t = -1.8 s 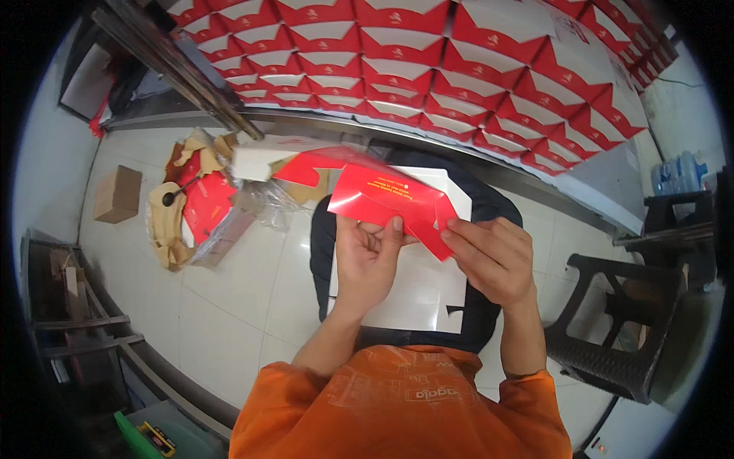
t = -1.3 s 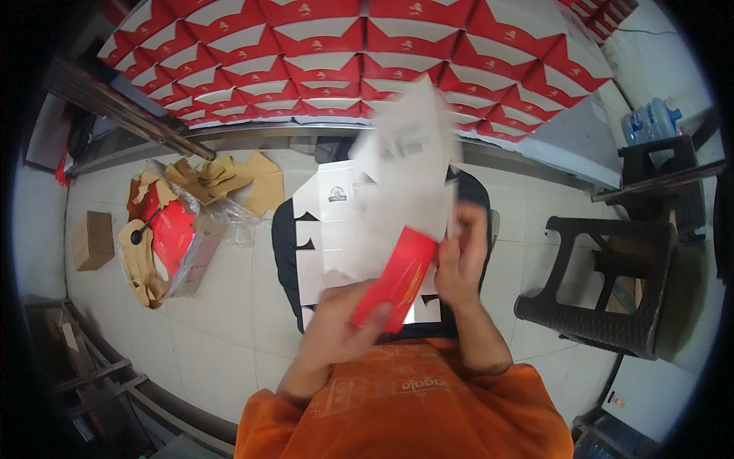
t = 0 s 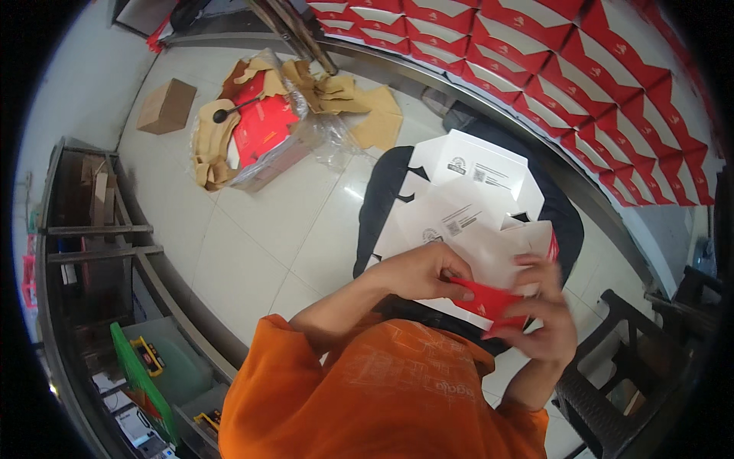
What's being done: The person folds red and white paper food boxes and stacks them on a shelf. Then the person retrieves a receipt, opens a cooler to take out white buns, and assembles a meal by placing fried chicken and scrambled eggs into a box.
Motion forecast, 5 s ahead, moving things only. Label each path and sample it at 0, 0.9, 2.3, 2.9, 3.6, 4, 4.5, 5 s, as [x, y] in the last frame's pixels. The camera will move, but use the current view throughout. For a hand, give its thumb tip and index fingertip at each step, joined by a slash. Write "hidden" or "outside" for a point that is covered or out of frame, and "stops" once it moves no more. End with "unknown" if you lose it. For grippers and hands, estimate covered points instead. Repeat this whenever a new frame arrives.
red and white paper food box: [476, 264] [474, 262] [472, 284] [446, 236] [462, 270] hidden hidden hidden
red and white paper food box: [470, 181] [470, 181] [470, 181] [470, 181] [470, 181] [470, 236] [495, 223] [574, 209]
left hand: [468, 300]/[468, 296] [468, 228]/[468, 207] [468, 294]/[491, 210] [389, 253]/[447, 179] [465, 213]/[476, 220] [513, 272]/[502, 225] [468, 230]/[475, 240] [508, 225]/[508, 205]
right hand: [503, 317]/[515, 304] [472, 302]/[498, 246] [519, 287]/[507, 245] [489, 285]/[497, 246] [485, 332]/[491, 297] unknown

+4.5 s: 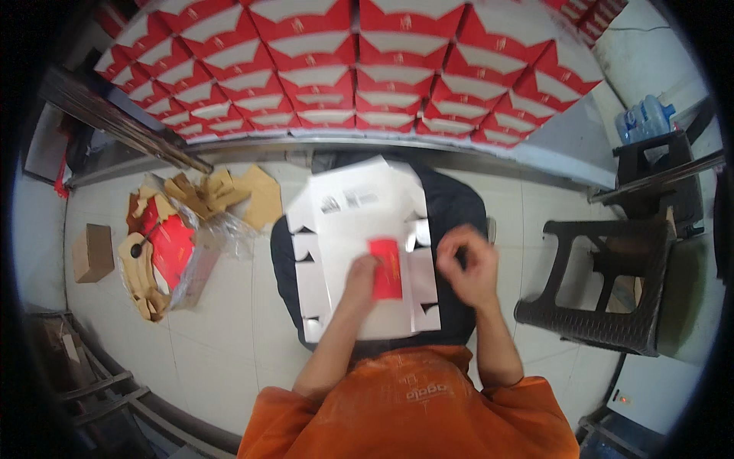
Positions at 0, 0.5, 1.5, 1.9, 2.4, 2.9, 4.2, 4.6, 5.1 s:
red and white paper food box: [367, 247] [356, 224] [359, 290] [360, 276] [371, 288] [365, 292] [381, 273] [388, 259] [374, 253]
left hand: [370, 256]/[382, 260] [379, 241]/[372, 224] [352, 300]/[346, 311] [359, 350]/[359, 320] [371, 338]/[373, 335] [372, 340]/[373, 342] [376, 266]/[380, 254] [398, 250]/[394, 238] [395, 259]/[381, 231]
right hand: [436, 264]/[445, 244] [416, 277]/[415, 258] [395, 321]/[388, 276] [403, 322]/[395, 250] [399, 335]/[393, 320] [400, 320]/[408, 305] [403, 308]/[399, 282] [424, 260]/[422, 228] [409, 285]/[392, 252]

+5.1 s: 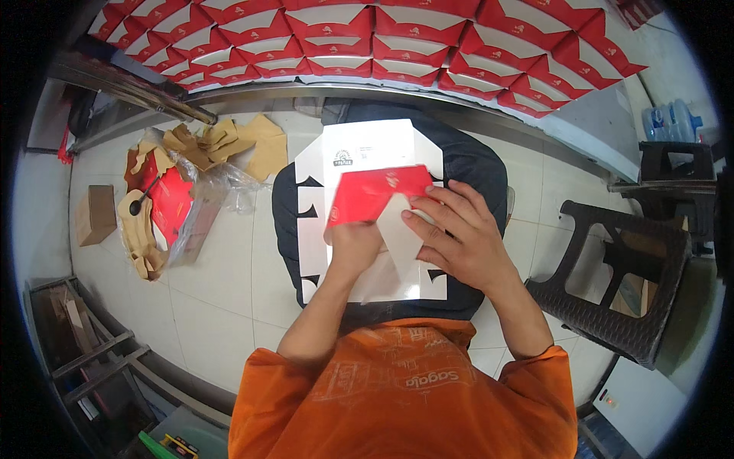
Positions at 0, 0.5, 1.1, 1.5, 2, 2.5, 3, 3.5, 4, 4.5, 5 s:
red and white paper food box: [384, 218] [372, 221] [386, 295] [400, 234] [397, 266] outside hidden hidden hidden hidden hidden
red and white paper food box: [361, 155] [361, 155] [361, 155] [361, 155] [361, 155] [371, 215] [370, 182] [354, 189] [394, 256] [389, 266] [407, 249]
left hand: [406, 222]/[393, 191] [305, 313]/[303, 205] [382, 307]/[401, 212] [327, 253]/[332, 189] [374, 212]/[382, 202] [442, 229]/[413, 191] [374, 204]/[386, 199] [428, 235]/[413, 201] [373, 273]/[367, 286] [367, 293]/[365, 280] [403, 298]/[411, 286]
right hand: [419, 253]/[405, 215] [445, 213]/[441, 194] [445, 267]/[410, 241] [447, 234]/[451, 202] [440, 272]/[431, 240] unknown

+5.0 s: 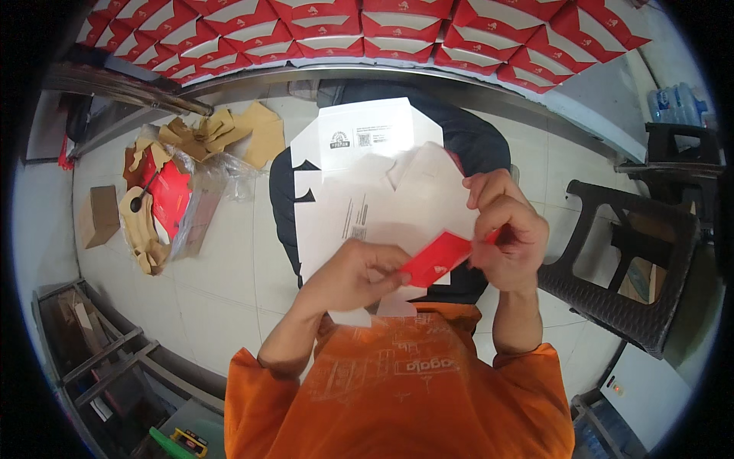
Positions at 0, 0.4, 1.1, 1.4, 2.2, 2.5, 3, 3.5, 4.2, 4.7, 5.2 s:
red and white paper food box: [401, 229] [369, 218] [366, 218] [360, 224] [374, 235] [342, 245] [378, 279] [386, 261] [394, 218] [421, 191] [417, 183]
left hand: [402, 281]/[411, 269] [372, 257]/[381, 258] [354, 239]/[357, 217] [346, 207]/[350, 187] [381, 267]/[390, 225] [282, 239]/[311, 205] [384, 296]/[386, 194] [339, 255]/[337, 211] [362, 218]/[349, 211] [390, 192]/[356, 168] [375, 186]/[353, 156]
right hand: [444, 286]/[458, 240] [413, 262]/[416, 241] [393, 272]/[396, 236] [391, 272]/[396, 224] [400, 266]/[391, 197] [432, 230]/[427, 217] [418, 277]/[407, 233] [427, 211]/[426, 196] [436, 222]/[441, 203] [442, 215]/[447, 206] [447, 196]/[466, 165]

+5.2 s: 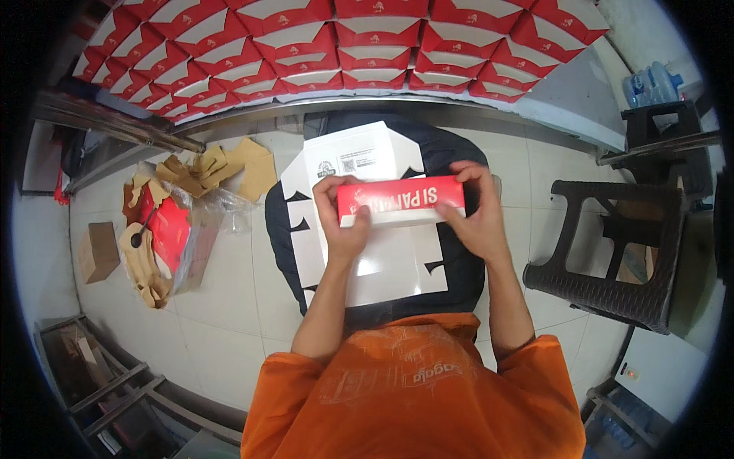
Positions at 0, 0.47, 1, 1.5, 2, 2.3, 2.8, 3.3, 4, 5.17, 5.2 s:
red and white paper food box: [401, 201] [479, 190] outside hidden hidden hidden hidden hidden hidden hidden hidden
red and white paper food box: [361, 229] [361, 229] [366, 216] [353, 193] [374, 160] [369, 253] [377, 215] [360, 253] [345, 234] [379, 216] [380, 216]
left hand: [364, 208]/[341, 182] [367, 164]/[367, 146] [413, 235]/[402, 216] [366, 207]/[370, 192] [423, 273]/[413, 221] [358, 266]/[354, 277] [349, 320]/[351, 289] [370, 303]/[376, 296] [325, 232]/[335, 214] [400, 219]/[389, 199] [402, 221]/[391, 200]
right hand: [431, 210]/[447, 179] [535, 214]/[543, 175] [629, 18]/[615, 26] [416, 272]/[413, 245] [422, 234]/[438, 229] [394, 250]/[400, 227] [439, 266]/[435, 181] [394, 300]/[394, 288] [401, 309]/[394, 245] [437, 247]/[415, 213] [436, 248]/[413, 209]

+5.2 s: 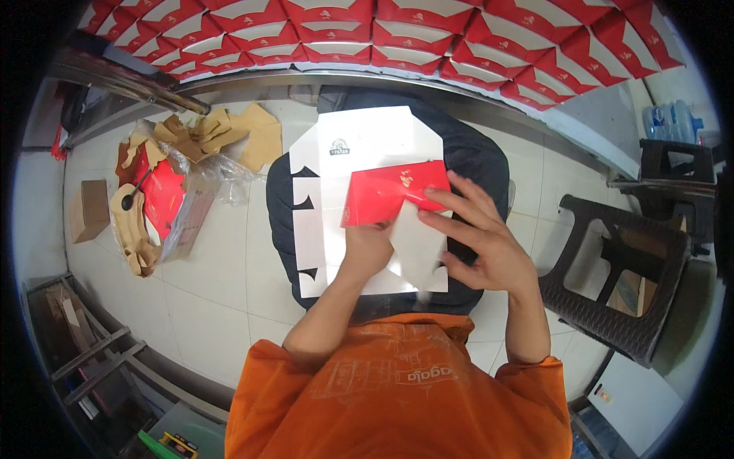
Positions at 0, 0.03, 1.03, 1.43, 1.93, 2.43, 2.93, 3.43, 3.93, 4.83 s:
red and white paper food box: [399, 212] [400, 212] [385, 269] [384, 252] [350, 232] [413, 220] [161, 261] hidden hidden hidden
stack of flat white box blanks: [350, 184] [350, 184] [350, 184] [350, 184] [350, 184] [350, 184] [350, 184] [350, 184] [377, 204] [157, 179]
left hand: [414, 213]/[404, 189] [416, 216]/[406, 191] [365, 261]/[389, 184] [376, 279]/[361, 173] [265, 251]/[315, 167] [368, 213]/[357, 182] [252, 194]/[277, 189] [281, 248]/[277, 248] [280, 249]/[272, 249] [272, 322]/[269, 323]
right hand: [449, 249]/[434, 212] [448, 249]/[432, 207] [415, 238]/[411, 198] [419, 272]/[415, 213] [414, 245]/[411, 207] [455, 226]/[460, 197] [225, 267]/[155, 266] unknown

